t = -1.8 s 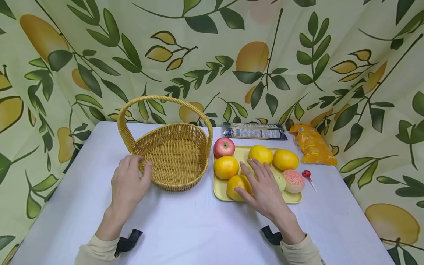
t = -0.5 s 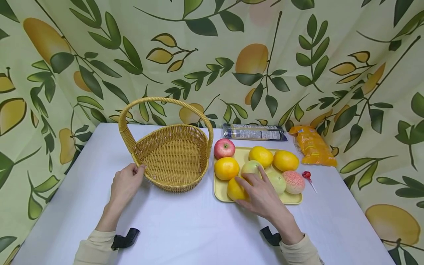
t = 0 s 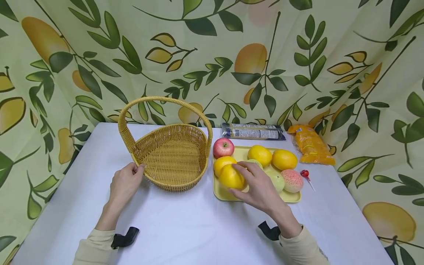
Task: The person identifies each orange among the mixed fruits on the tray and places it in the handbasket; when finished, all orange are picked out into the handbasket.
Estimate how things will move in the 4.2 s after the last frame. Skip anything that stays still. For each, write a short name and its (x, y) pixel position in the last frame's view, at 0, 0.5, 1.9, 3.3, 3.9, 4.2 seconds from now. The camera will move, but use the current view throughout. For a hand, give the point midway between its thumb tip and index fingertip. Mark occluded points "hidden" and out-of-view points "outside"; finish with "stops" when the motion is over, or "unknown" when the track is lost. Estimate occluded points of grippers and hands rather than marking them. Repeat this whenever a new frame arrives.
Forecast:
orange: (232, 177) (197, 158) (184, 170) stops
right hand: (234, 180) (200, 161) (182, 168) (288, 152) (288, 158) (288, 159)

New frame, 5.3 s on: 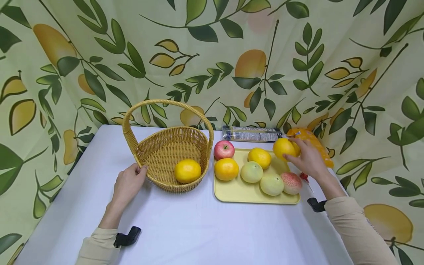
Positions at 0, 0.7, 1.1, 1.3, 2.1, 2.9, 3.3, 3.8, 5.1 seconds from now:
orange: (286, 149) (218, 145) (184, 149) (179, 144) (187, 146) (189, 149) (190, 150) (194, 151) (194, 151)
right hand: (290, 148) (222, 147) (185, 151) (180, 147) (187, 147) (190, 153) (188, 151) (239, 134) (259, 152)

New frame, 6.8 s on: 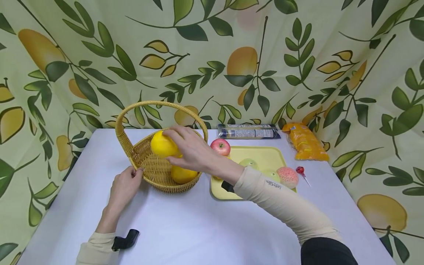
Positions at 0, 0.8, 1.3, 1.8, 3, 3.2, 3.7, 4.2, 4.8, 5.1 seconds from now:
orange: (166, 145) (155, 168) stops
right hand: (166, 146) (153, 169) (153, 172) (155, 169) (191, 148) (212, 145) (218, 165) (221, 172) stops

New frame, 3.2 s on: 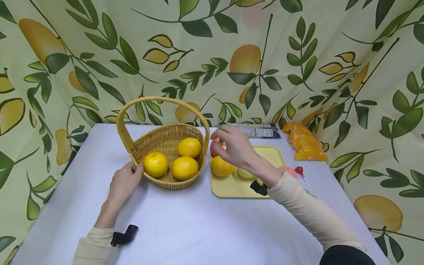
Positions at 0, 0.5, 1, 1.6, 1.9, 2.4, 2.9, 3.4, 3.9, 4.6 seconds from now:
orange: (223, 166) (223, 166) (222, 168) (222, 169) (223, 168) (223, 150) (183, 138) (163, 133) (163, 138) hidden
right hand: (214, 143) (219, 163) (221, 170) (221, 171) (221, 170) (220, 152) (178, 138) (160, 131) (161, 135) unknown

